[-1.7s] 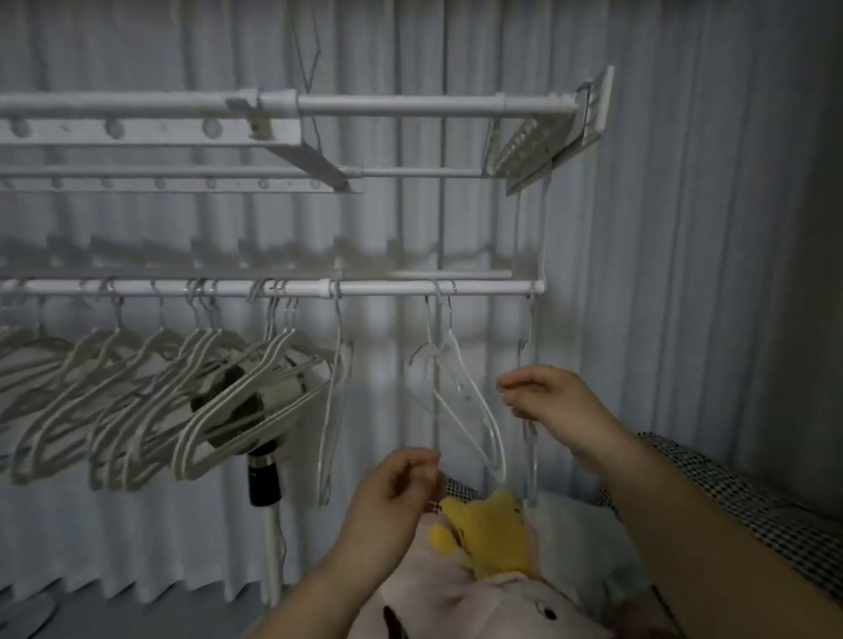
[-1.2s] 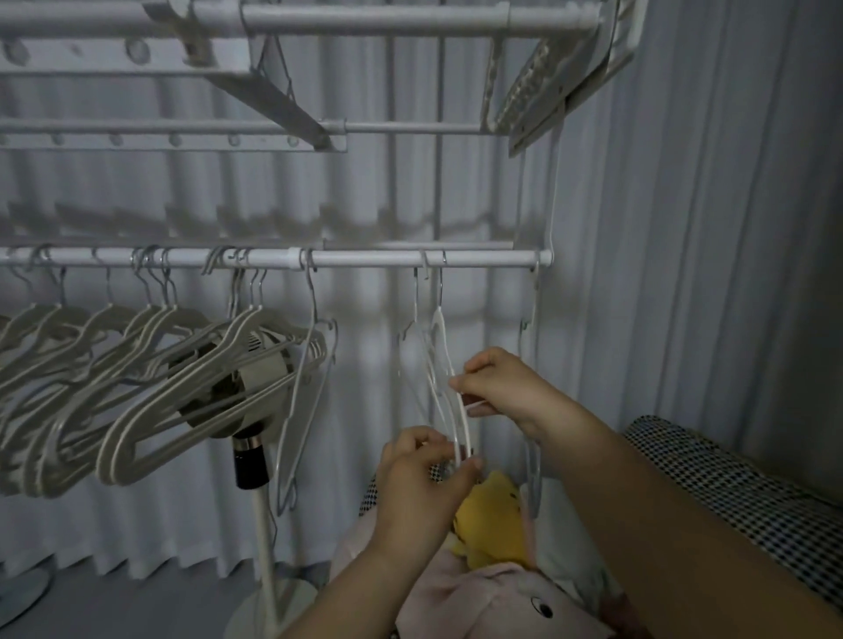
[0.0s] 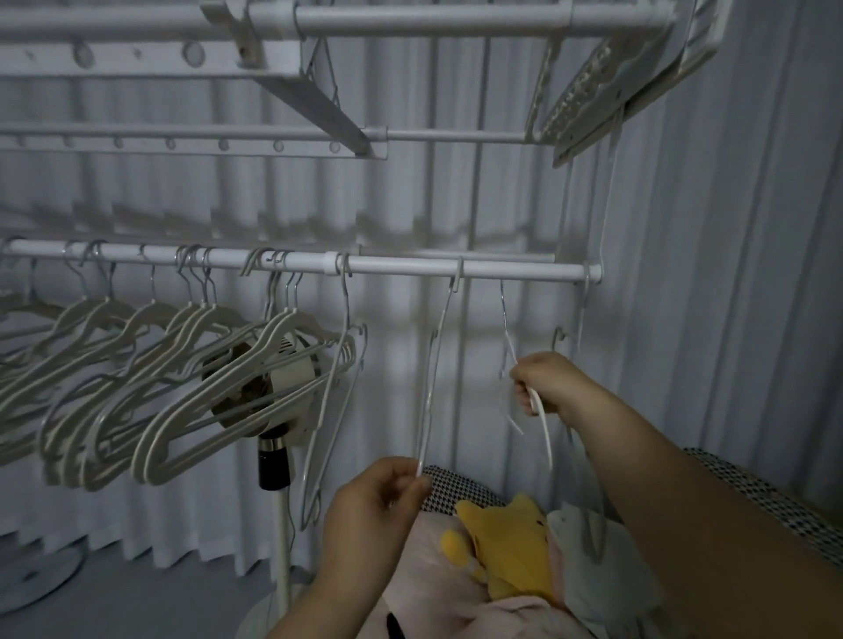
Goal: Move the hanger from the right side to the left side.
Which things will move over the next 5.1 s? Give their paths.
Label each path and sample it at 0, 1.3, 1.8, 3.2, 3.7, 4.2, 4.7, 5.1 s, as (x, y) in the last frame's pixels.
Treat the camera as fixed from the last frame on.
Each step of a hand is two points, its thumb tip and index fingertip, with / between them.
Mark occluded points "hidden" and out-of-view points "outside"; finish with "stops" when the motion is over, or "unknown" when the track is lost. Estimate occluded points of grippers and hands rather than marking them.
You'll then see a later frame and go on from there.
white plastic hanger: (527, 402) outside outside (495, 549) (515, 391) (521, 389) (523, 399) (548, 413)
gray wire hanger: (431, 389) (455, 397) stops
left hand: (426, 478)/(429, 476) outside outside (468, 528)/(463, 530) (491, 378)/(486, 383) (501, 373)/(493, 377) (515, 380)/(506, 386) (468, 349)/(448, 320)

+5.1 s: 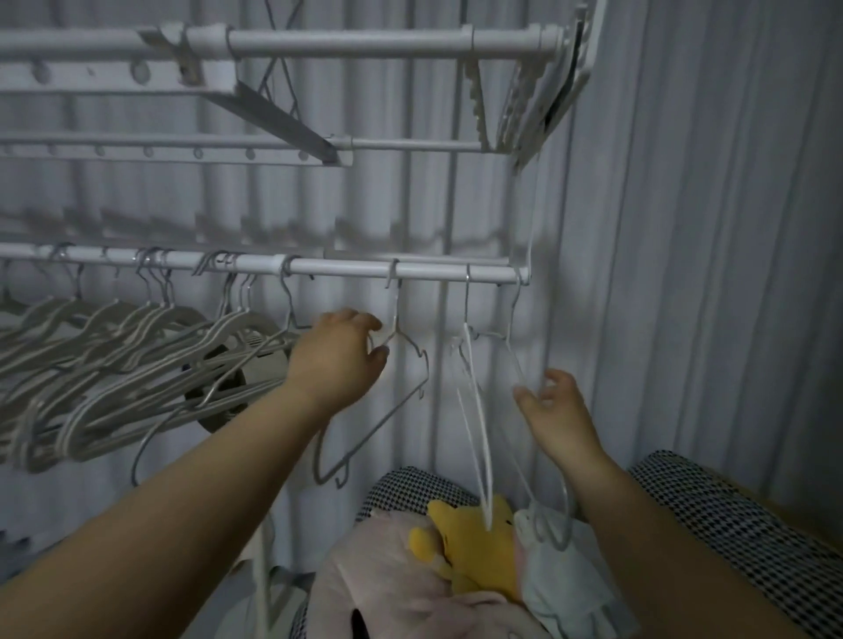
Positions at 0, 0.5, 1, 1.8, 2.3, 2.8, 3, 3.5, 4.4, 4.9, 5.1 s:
white plastic hanger: (474, 408) (469, 395) (480, 391) (483, 407) (483, 407) (483, 407) (483, 407) (483, 407) (491, 396) (434, 409) (434, 409)
gray wire hanger: (382, 393) (363, 381) (373, 365) outside outside outside outside (290, 586) (410, 396) (422, 396) (422, 396)
left hand: (388, 345)/(375, 319) (338, 380)/(332, 402) (348, 361)/(343, 379) (103, 590)/(98, 618) outside outside outside (289, 518)/(310, 496) (418, 365)/(418, 346) (388, 355)/(391, 348) (280, 362)/(268, 335)
right hand: (511, 380)/(538, 364) (472, 386)/(496, 331) (490, 388)/(514, 341) (295, 513)/(311, 463) outside outside (201, 635)/outside (384, 408)/(397, 390) (491, 375)/(491, 330) (463, 334)/(473, 292) (405, 339)/(416, 293)

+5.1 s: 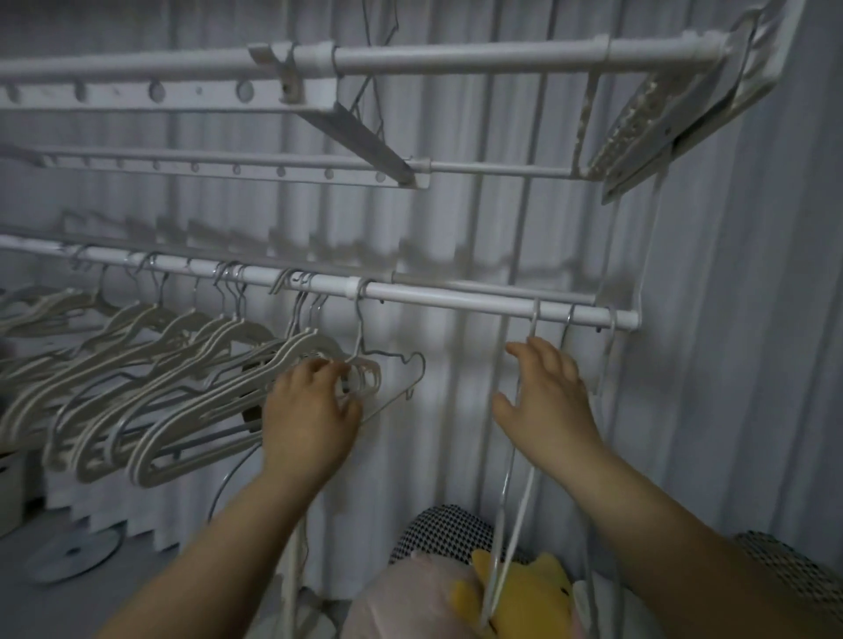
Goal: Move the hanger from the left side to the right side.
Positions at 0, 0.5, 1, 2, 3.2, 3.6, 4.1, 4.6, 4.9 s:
gray wire hanger: (342, 408) (354, 410) (422, 431) stops
white plastic hanger: (257, 408) (257, 408) (257, 408) (255, 394) (279, 486) (199, 607) outside outside outside
left hand: (349, 394)/(338, 363) (300, 447)/(312, 447) (304, 399)/(316, 389) (217, 397)/(224, 388) (224, 440)/(215, 459) (80, 524)/(44, 548) outside outside (78, 625)/(117, 621)
right hand: (489, 383)/(503, 331) (452, 405)/(461, 361) (421, 380)/(432, 338) (375, 417)/(393, 407) (357, 420)/(392, 386) (267, 505)/(266, 520) outside (166, 574)/(124, 634) (198, 510)/(189, 530)

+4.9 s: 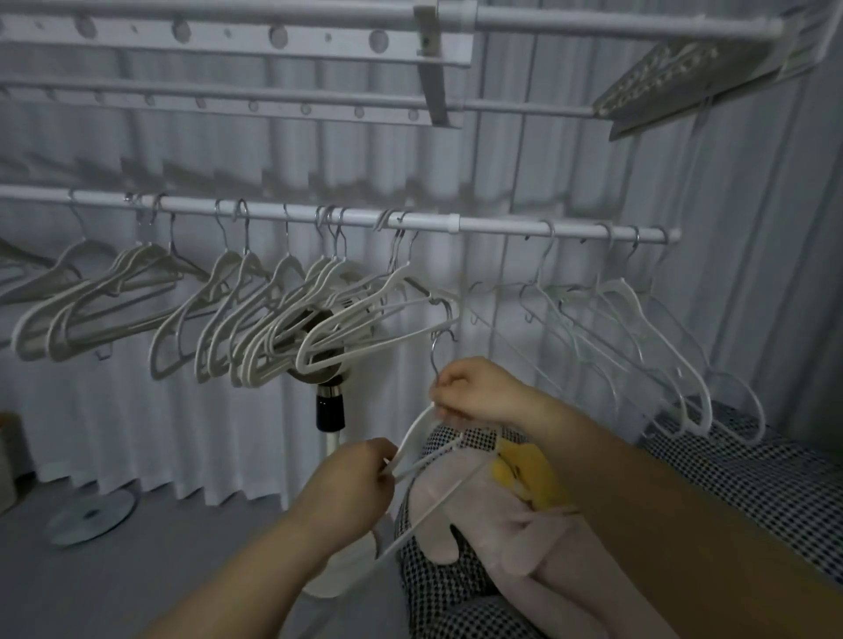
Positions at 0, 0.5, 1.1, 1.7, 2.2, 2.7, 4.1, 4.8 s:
white plastic hanger: (415, 481) (438, 344) (448, 313) (432, 326) stops
white plastic hanger: (382, 319) (382, 319) (382, 319) (382, 319) (397, 299) (402, 335) (285, 604) (280, 487)
left hand: (386, 465)/(399, 464) (422, 329)/(435, 310) (443, 297)/(447, 281) (392, 298)/(380, 273) (374, 298)/(373, 306) (371, 325)/(370, 332) (183, 533)/(198, 530) (248, 470)/(269, 467)
right hand: (429, 391)/(429, 403) (488, 251)/(488, 218) (486, 248)/(486, 211) (455, 247)/(454, 207) (461, 249)/(458, 208) (453, 257)/(444, 230) (253, 462)/(244, 489) (314, 368)/(323, 380)

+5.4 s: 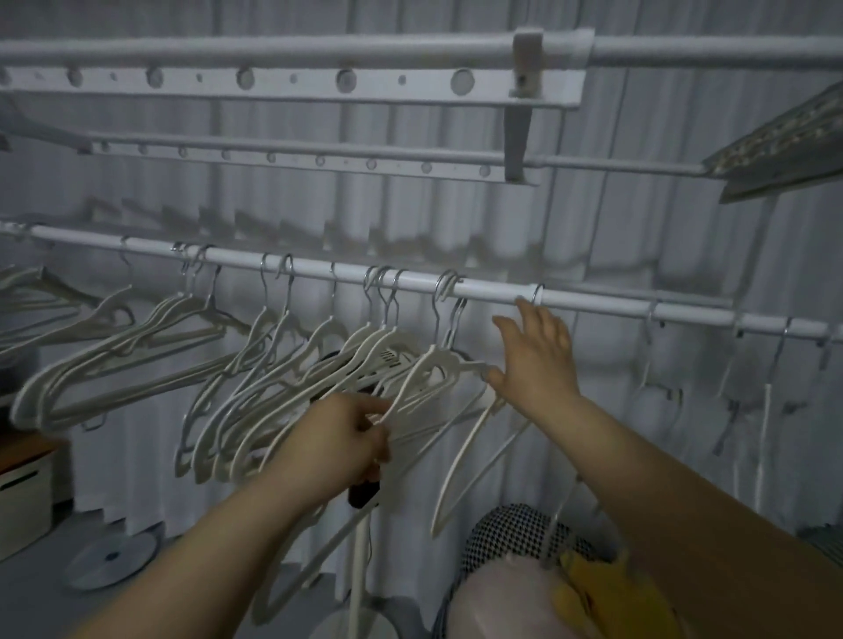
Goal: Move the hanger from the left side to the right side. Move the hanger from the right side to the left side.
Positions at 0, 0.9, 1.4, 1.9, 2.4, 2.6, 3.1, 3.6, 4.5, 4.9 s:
white plastic hanger: (395, 435) (475, 400) (468, 415) (455, 425) stops
gray wire hanger: (404, 394) (404, 394) (404, 394) (404, 394) (416, 389) (433, 381) (435, 381) (350, 492) outside outside
left hand: (378, 422)/(400, 406) (471, 388)/(477, 379) (473, 397)/(477, 391) (380, 384)/(380, 384) (394, 364)/(393, 364) (410, 361)/(407, 379) (418, 358)/(408, 371) (280, 469)/(273, 489) outside outside
right hand: (487, 362)/(494, 308) (520, 337)/(535, 277) (521, 336)/(533, 279) (474, 325)/(483, 274) (484, 328)/(493, 277) (496, 333)/(503, 288) (501, 361)/(500, 331) (428, 382)/(422, 357) outside outside/(53, 580)

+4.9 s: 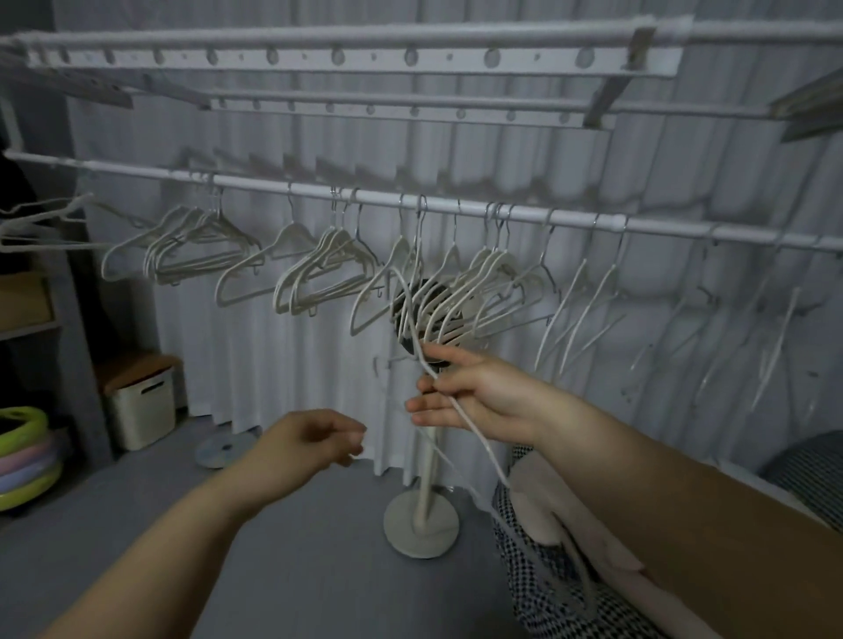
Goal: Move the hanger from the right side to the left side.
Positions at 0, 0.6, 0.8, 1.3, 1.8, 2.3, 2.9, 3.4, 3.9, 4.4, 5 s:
white plastic hanger: (593, 320) (593, 320) (593, 320) (593, 320) (611, 311) (638, 320) (635, 316) (629, 317) (626, 312) (627, 312) (619, 307)
white plastic hanger: (560, 316) (560, 316) (560, 316) (560, 316) (591, 308) (619, 317) (616, 314) (615, 316) (610, 312) (611, 311) (599, 306)
gray wire hanger: (461, 441) (423, 441) (436, 418) (490, 394) (527, 387) (584, 404) (585, 347) (576, 319) (567, 300) (568, 305) (559, 308)
left hand: (363, 431)/(371, 433) (434, 469)/(437, 442) (408, 430)/(425, 422) (435, 404)/(452, 396) (451, 405)/(474, 399) (525, 407)/(547, 409) (558, 357)/(583, 360) (553, 326)/(550, 312) (547, 317)/(541, 296) (566, 321)/(551, 301) (524, 305)/(519, 272)
right hand: (424, 390)/(406, 347) (421, 374)/(423, 350) (435, 350)/(445, 337) (549, 319)/(561, 292) (586, 341)/(609, 312) (621, 345)/(635, 317) (627, 342)/(626, 320) (618, 337)/(621, 313) (619, 341)/(619, 317) (621, 341)/(618, 312) (553, 281)/(579, 246)

